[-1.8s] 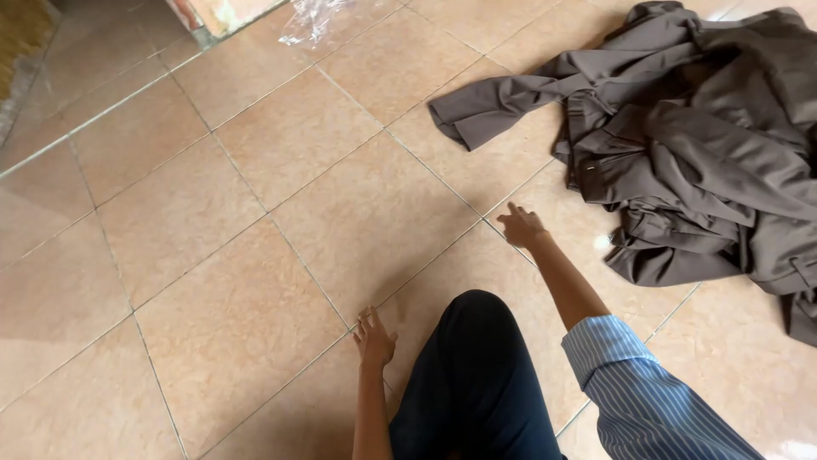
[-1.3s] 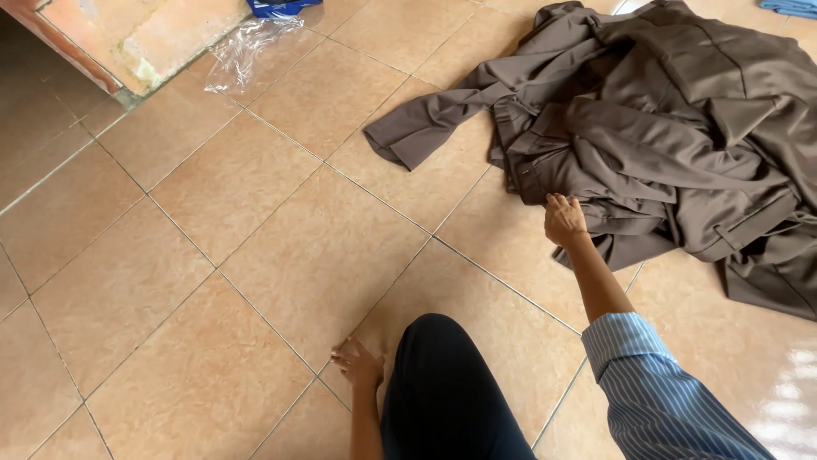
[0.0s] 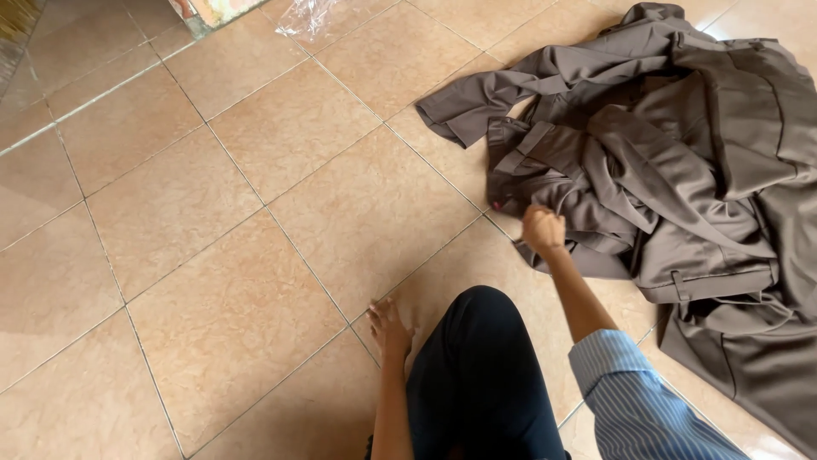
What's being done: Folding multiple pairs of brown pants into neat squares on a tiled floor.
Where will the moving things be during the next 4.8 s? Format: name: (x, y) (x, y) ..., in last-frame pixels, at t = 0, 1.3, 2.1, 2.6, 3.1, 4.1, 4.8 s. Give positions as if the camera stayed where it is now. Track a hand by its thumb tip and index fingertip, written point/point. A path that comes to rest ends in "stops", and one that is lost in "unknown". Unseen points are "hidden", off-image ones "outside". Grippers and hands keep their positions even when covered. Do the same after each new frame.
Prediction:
brown pants: (613, 192) (434, 230) (286, 317) (355, 303) (338, 296) (350, 301) (360, 294)
left hand: (414, 332)/(388, 301) (331, 290)/(314, 297) (29, 426)/(65, 430) (361, 358)/(331, 331) (309, 383)/(298, 364) (281, 348)/(279, 355) (279, 346)/(269, 311)
right hand: (531, 222)/(535, 219) (292, 228)/(298, 228) (400, 224)/(399, 210) (330, 403)/(289, 358) (342, 225)/(351, 208) (324, 251)/(330, 221) (300, 332)/(286, 309)

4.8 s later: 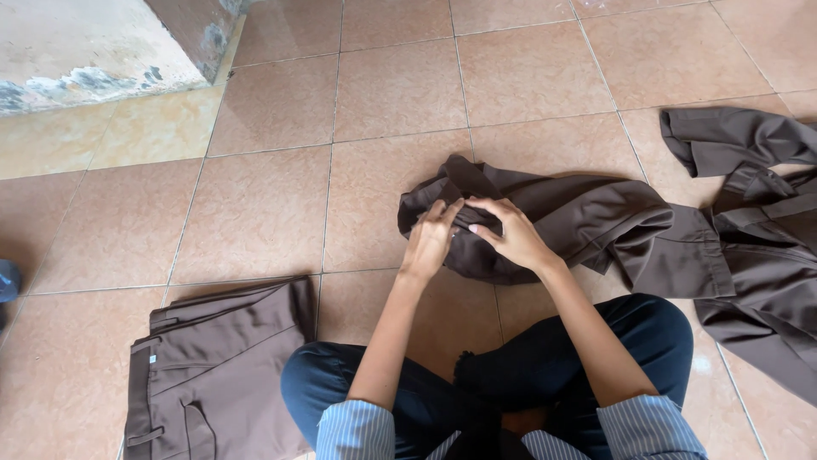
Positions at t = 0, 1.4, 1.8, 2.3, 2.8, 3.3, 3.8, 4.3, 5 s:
brown pants: (562, 224) (492, 227) (490, 118) (469, 232) (461, 245) (484, 238) (505, 235) stops
left hand: (453, 232)/(464, 199) (279, 228)/(271, 219) (262, 156)/(252, 149) (329, 281)/(333, 313) (394, 285)/(366, 304) (397, 285)/(372, 293) stops
right hand: (478, 230)/(477, 206) (559, 185)/(564, 177) (611, 82)/(610, 65) (529, 267)/(517, 266) (622, 222)/(651, 226) (700, 188)/(729, 189) (685, 206)/(690, 200) (639, 196)/(654, 203) (670, 213)/(690, 223)

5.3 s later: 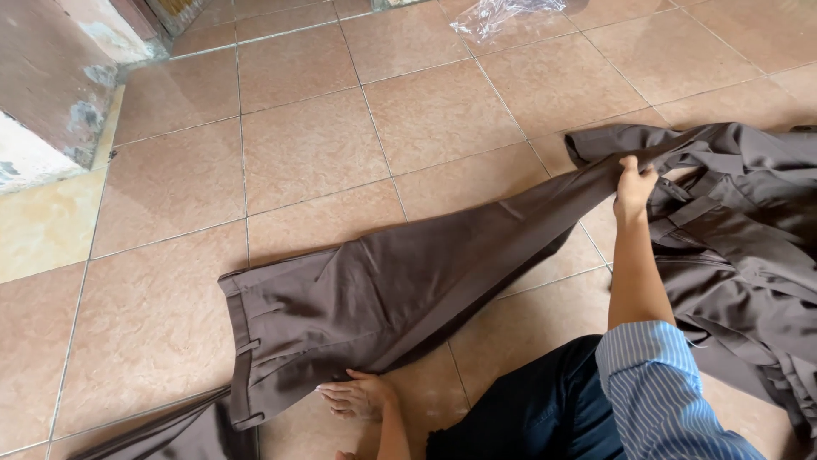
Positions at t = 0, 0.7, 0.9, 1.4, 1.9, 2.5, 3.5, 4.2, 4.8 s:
brown pants: (447, 268) (459, 283) (471, 282) (477, 288) (466, 298) (466, 298) (466, 298) (466, 298) (466, 291)
left hand: (346, 369)/(319, 387) (344, 373)/(316, 390) (343, 374)/(314, 391) (285, 404)/(290, 407) (287, 399)/(272, 442) (340, 333)/(300, 319) (298, 299)/(268, 284) (360, 338)/(335, 325) (249, 375)/(212, 381)
right hand: (630, 162)/(628, 162) (644, 219)/(650, 215) (675, 243)/(684, 231) (677, 276)/(680, 277) (572, 234)/(592, 219) (430, 305)/(429, 280) (412, 271)/(413, 247) (380, 351)/(374, 324) (479, 287)/(499, 269)

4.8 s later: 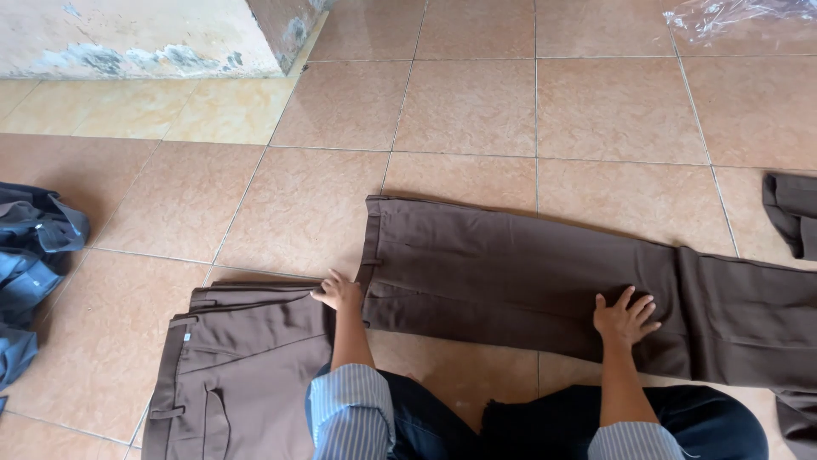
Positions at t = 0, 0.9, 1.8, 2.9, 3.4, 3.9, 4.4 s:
brown pants: (574, 291) (574, 290) (572, 291) (563, 293) (563, 293) (562, 292) (597, 294)
left hand: (358, 281)/(330, 273) (367, 298)/(358, 289) (379, 266)/(376, 266) (400, 262)/(372, 238) (434, 327)/(428, 284) (431, 326)/(424, 279) (558, 274)/(546, 262)
right hand: (596, 291)/(626, 282) (528, 303)/(555, 284) (455, 238)/(462, 237) (472, 301)/(474, 276) (604, 301)/(613, 283) outside (805, 304)/(812, 304)

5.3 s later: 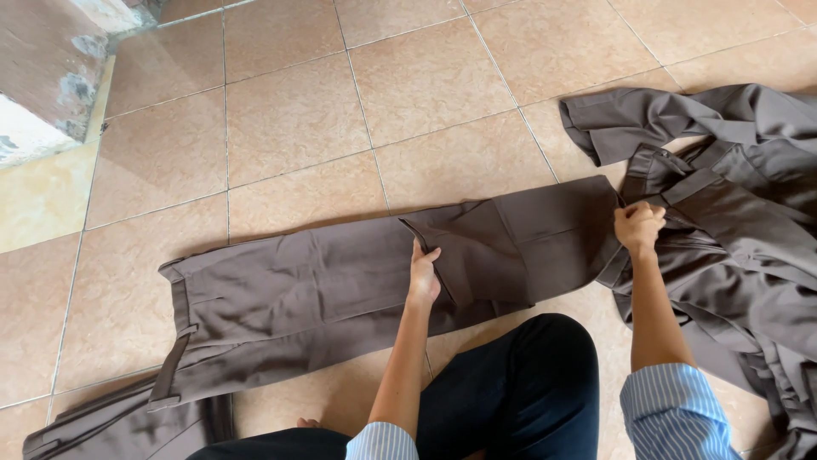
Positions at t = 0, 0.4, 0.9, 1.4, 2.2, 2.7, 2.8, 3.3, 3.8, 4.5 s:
brown pants: (415, 275) (381, 283) (385, 283) (412, 270) (412, 270) (412, 270) (412, 270) (420, 271) (418, 269) (420, 275)
left hand: (439, 251)/(424, 228) (454, 229)/(441, 235) (539, 217)/(527, 208) (407, 302)/(385, 280) (405, 300)/(383, 278) (421, 312)/(395, 283) (440, 333)/(427, 294) (419, 306)/(426, 301) (421, 323)/(408, 307) (409, 346)/(414, 341)
right hand: (620, 214)/(624, 216) (499, 258)/(503, 252) (553, 243)/(560, 209) (561, 235)/(561, 212) (548, 206)/(553, 184) (594, 274)/(599, 242) (604, 291)/(603, 262) (610, 241)/(604, 232) (624, 203)/(636, 188) (648, 253)/(649, 249)

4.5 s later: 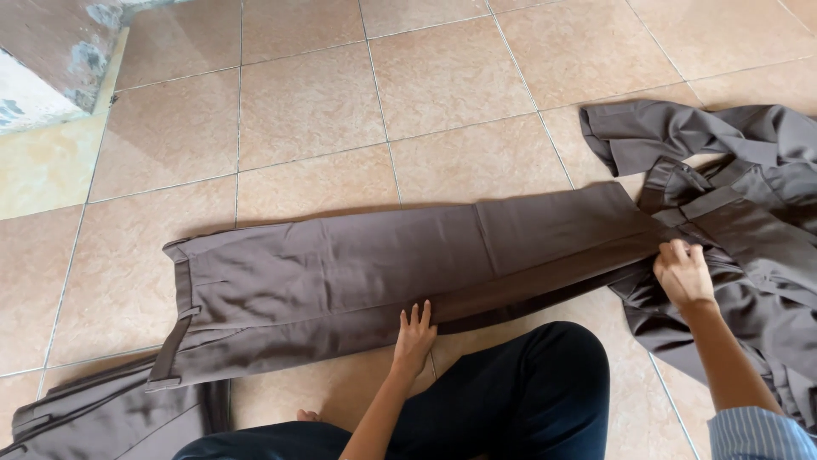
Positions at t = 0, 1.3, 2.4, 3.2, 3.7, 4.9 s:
brown pants: (434, 268) (417, 268) (354, 279) (347, 274) (352, 281) (406, 284)
left hand: (417, 339)/(423, 334) (512, 269)/(503, 253) (391, 252)/(383, 246) (396, 266)/(380, 246) (389, 273)/(368, 256) (342, 233)/(354, 235)
right hand: (667, 263)/(668, 259) (619, 206)/(621, 192) (474, 248)/(482, 225) (468, 251)/(480, 228) (497, 240)/(510, 241) (346, 257)/(351, 249)

